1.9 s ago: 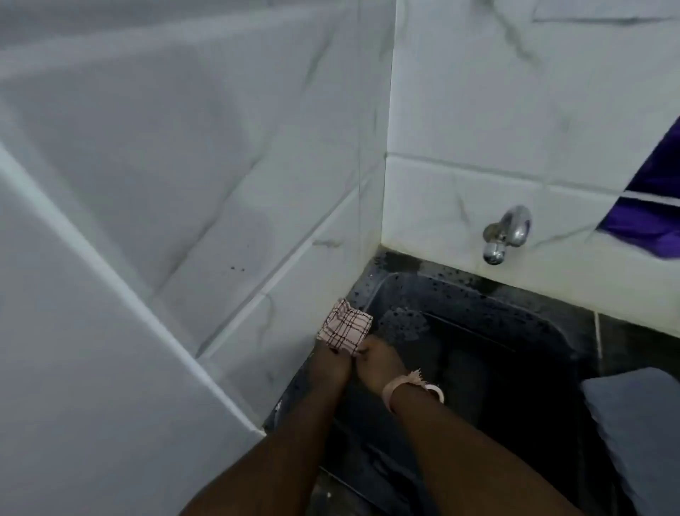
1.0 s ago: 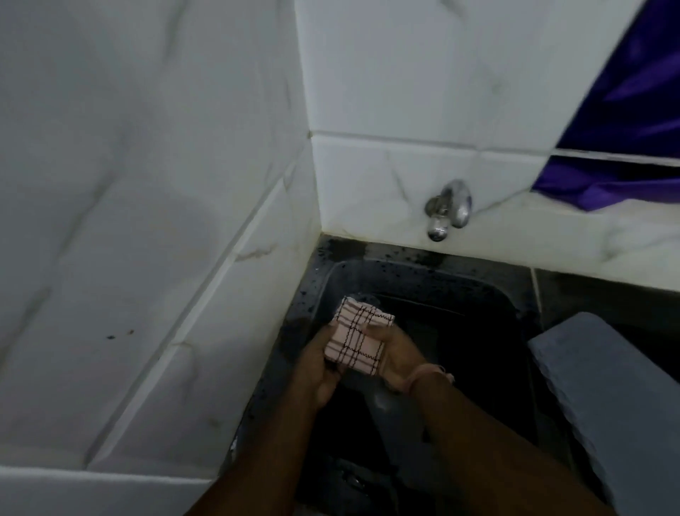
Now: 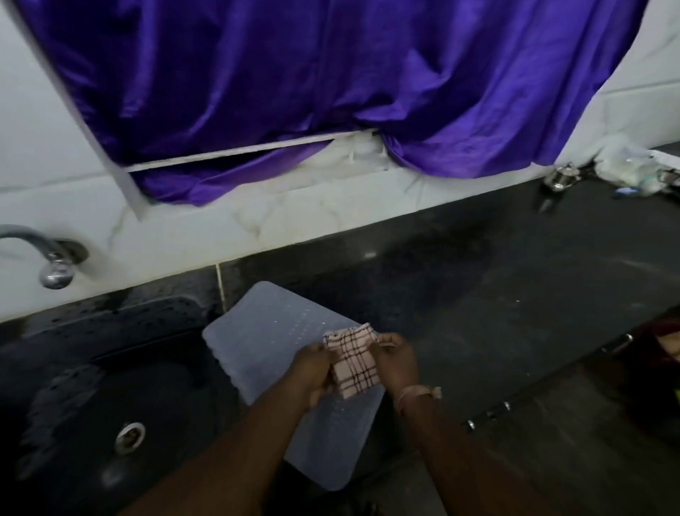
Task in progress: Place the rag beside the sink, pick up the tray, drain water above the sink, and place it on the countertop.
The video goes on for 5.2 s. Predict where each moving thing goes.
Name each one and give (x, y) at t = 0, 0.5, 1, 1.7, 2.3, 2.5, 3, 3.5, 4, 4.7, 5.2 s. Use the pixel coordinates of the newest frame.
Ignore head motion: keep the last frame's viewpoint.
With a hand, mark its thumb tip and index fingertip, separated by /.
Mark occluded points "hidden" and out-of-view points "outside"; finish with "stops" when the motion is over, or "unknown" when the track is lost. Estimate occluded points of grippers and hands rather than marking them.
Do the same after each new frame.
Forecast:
pink plaid rag: (354, 360) (427, 327) stops
grey ribbed silicone tray: (292, 372) (292, 372) (316, 373) (305, 373) (288, 358) (258, 336) (187, 305) (229, 302) (260, 276) (291, 379) (297, 371)
left hand: (337, 355)/(345, 351) (425, 333)/(428, 317) (283, 324)/(282, 323) (241, 359)/(240, 363) (211, 397)/(193, 402) (208, 404)/(204, 400) (211, 413)/(215, 400) (171, 421)/(190, 407) (173, 319)/(202, 312) (197, 378)/(193, 391) (210, 378)/(199, 381)
right hand: (371, 342)/(371, 344) (448, 324)/(442, 314) (372, 333)/(376, 326) (363, 349)/(364, 347) (300, 265)/(297, 262) (238, 235)/(237, 229) (135, 221)/(125, 214) (145, 211)/(134, 210) (199, 198)/(184, 208) (342, 301)/(356, 296) (355, 311)/(349, 310)

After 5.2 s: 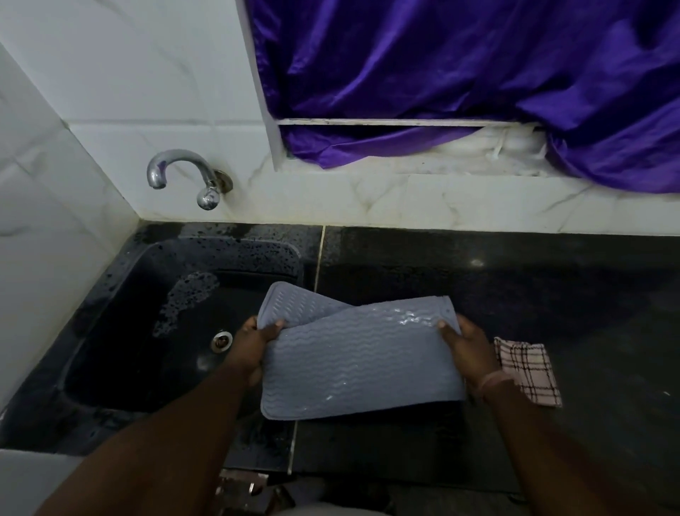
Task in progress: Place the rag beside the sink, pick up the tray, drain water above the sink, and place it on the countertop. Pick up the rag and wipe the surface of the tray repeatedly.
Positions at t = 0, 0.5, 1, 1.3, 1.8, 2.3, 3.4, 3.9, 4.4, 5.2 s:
pink plaid rag: (529, 371) (529, 371) (529, 371) (529, 371) (512, 351) (365, 406) (438, 402) (321, 408) (287, 405) (317, 381)
grey ribbed silicone tray: (361, 354) (369, 371) (380, 365) (382, 364) (380, 365) (380, 365) (379, 362) (379, 362) (376, 361) (381, 361)
left hand: (288, 325)/(279, 324) (287, 333)/(284, 331) (293, 344)/(287, 334) (292, 352)/(286, 340) (278, 385)/(273, 379) (335, 403)/(349, 414) (278, 432)/(287, 405) (276, 426)/(286, 408) (267, 416)/(278, 395) (271, 419)/(284, 376)
right hand: (439, 321)/(433, 317) (443, 331)/(450, 332) (458, 343)/(467, 333) (468, 341)/(465, 331) (506, 370)/(512, 348) (384, 406)/(380, 385) (447, 418)/(451, 409) (321, 421)/(317, 415) (276, 425)/(278, 413) (322, 383)/(322, 377)

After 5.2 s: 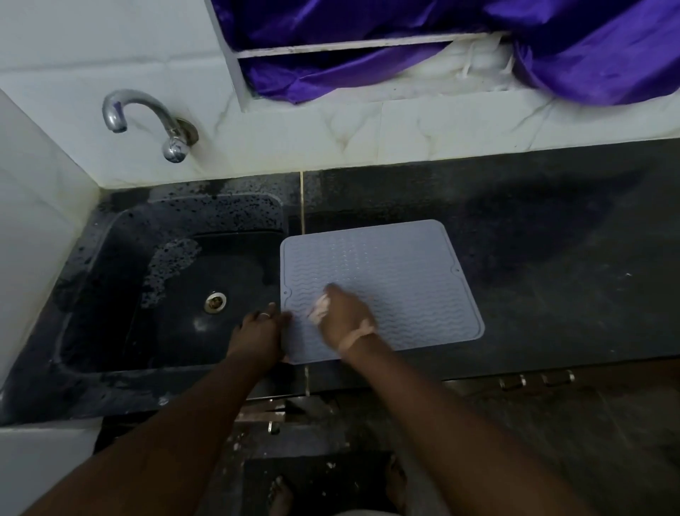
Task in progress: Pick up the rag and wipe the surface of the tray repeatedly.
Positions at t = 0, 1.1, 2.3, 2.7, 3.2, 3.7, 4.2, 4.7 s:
pink plaid rag: (321, 309) (363, 293) (411, 243) (341, 224) (291, 246) (310, 236) (367, 227) (403, 219)
left hand: (281, 353)/(287, 314) (280, 332)/(287, 296) (295, 291)/(292, 264) (297, 301)/(288, 256) (296, 293)/(295, 265) (297, 296)/(295, 262) (295, 282)/(294, 264) (278, 284)/(279, 273)
right hand: (327, 307)/(326, 303) (368, 293)/(373, 290) (403, 240)/(410, 234) (345, 224)/(343, 224) (287, 243)/(292, 249) (301, 235)/(303, 243) (369, 225)/(370, 224) (404, 221)/(405, 217)

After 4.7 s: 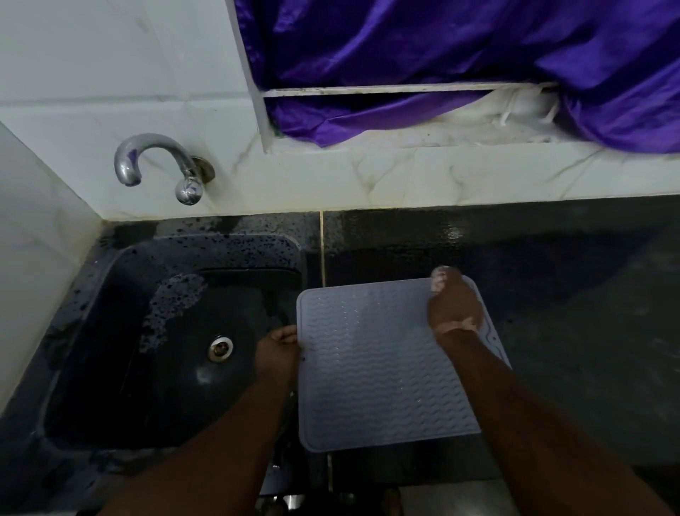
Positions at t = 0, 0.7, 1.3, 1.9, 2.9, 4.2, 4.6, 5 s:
pink plaid rag: (440, 282) (466, 333) (478, 342) (503, 337) (326, 379) (390, 379) (329, 381) (415, 346)
grey ribbed silicone tray: (402, 360) (398, 365) (402, 364) (426, 356) (414, 364) (420, 368) (420, 359) (413, 363)
left hand: (297, 348)/(298, 334) (297, 341)/(303, 338) (305, 332)/(306, 330) (322, 330)/(320, 324) (314, 406)/(317, 371) (323, 424)/(324, 375) (319, 399)/(321, 349) (321, 421)/(300, 351)
right hand: (441, 285)/(441, 278) (459, 287)/(458, 301) (483, 317)/(485, 317) (511, 311)/(516, 315) (329, 386)/(327, 378) (392, 377)/(396, 377) (325, 395)/(333, 375) (414, 345)/(425, 346)

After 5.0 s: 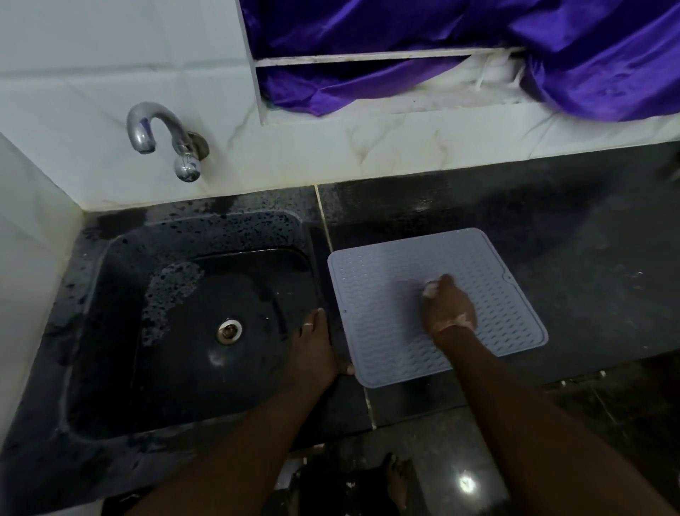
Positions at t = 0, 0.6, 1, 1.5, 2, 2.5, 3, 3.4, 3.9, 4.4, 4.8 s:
pink plaid rag: (431, 289) (457, 254) (343, 281) (383, 267) (460, 232) (382, 240) (342, 262) (436, 224) (399, 226) (358, 254) (466, 213)
left hand: (354, 370)/(322, 312) (365, 371)/(373, 344) (384, 367)/(378, 369) (383, 330)/(381, 323) (382, 313)/(376, 299) (378, 312)/(374, 295) (371, 314)/(362, 304) (374, 319)/(376, 294) (378, 319)/(376, 291) (378, 318)/(372, 304) (379, 320)/(377, 294)
right hand: (431, 288)/(440, 289) (453, 264)/(462, 256) (348, 287)/(339, 286) (385, 273)/(382, 265) (462, 232)/(466, 233) (387, 239)/(385, 239) (350, 262)/(344, 258) (438, 230)/(443, 228) (406, 229)/(403, 226) (355, 254)/(356, 253) (468, 226)/(473, 210)

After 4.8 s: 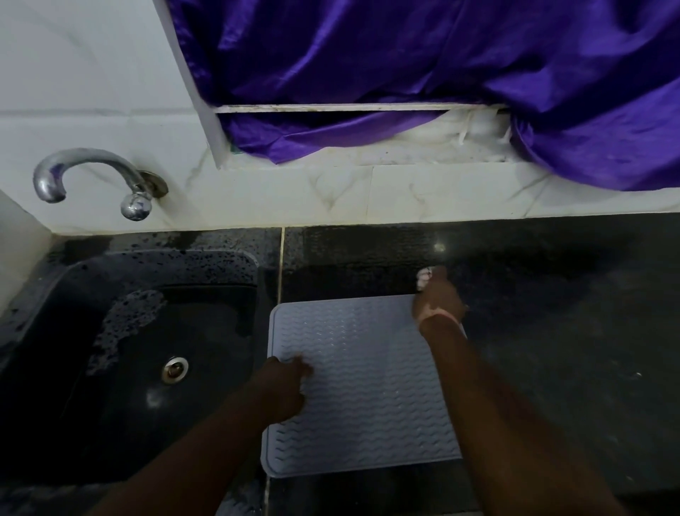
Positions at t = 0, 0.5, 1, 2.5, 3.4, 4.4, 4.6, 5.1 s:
pink plaid rag: (426, 279) (325, 297) (367, 301) (385, 344) (317, 331) (402, 312) hidden hidden
left hand: (303, 394)/(313, 361) (301, 392)/(309, 366) (312, 370)/(318, 343) (308, 379)/(314, 338) (308, 376)/(316, 342) (278, 381)/(283, 344) (280, 385)/(284, 348) (275, 388)/(284, 343)
right hand: (426, 295)/(436, 276) (322, 307)/(323, 293) (365, 318)/(367, 290) (365, 351)/(412, 314) (320, 330)/(325, 327) (404, 317)/(410, 317) (305, 332)/(311, 328) (390, 316)/(395, 319)

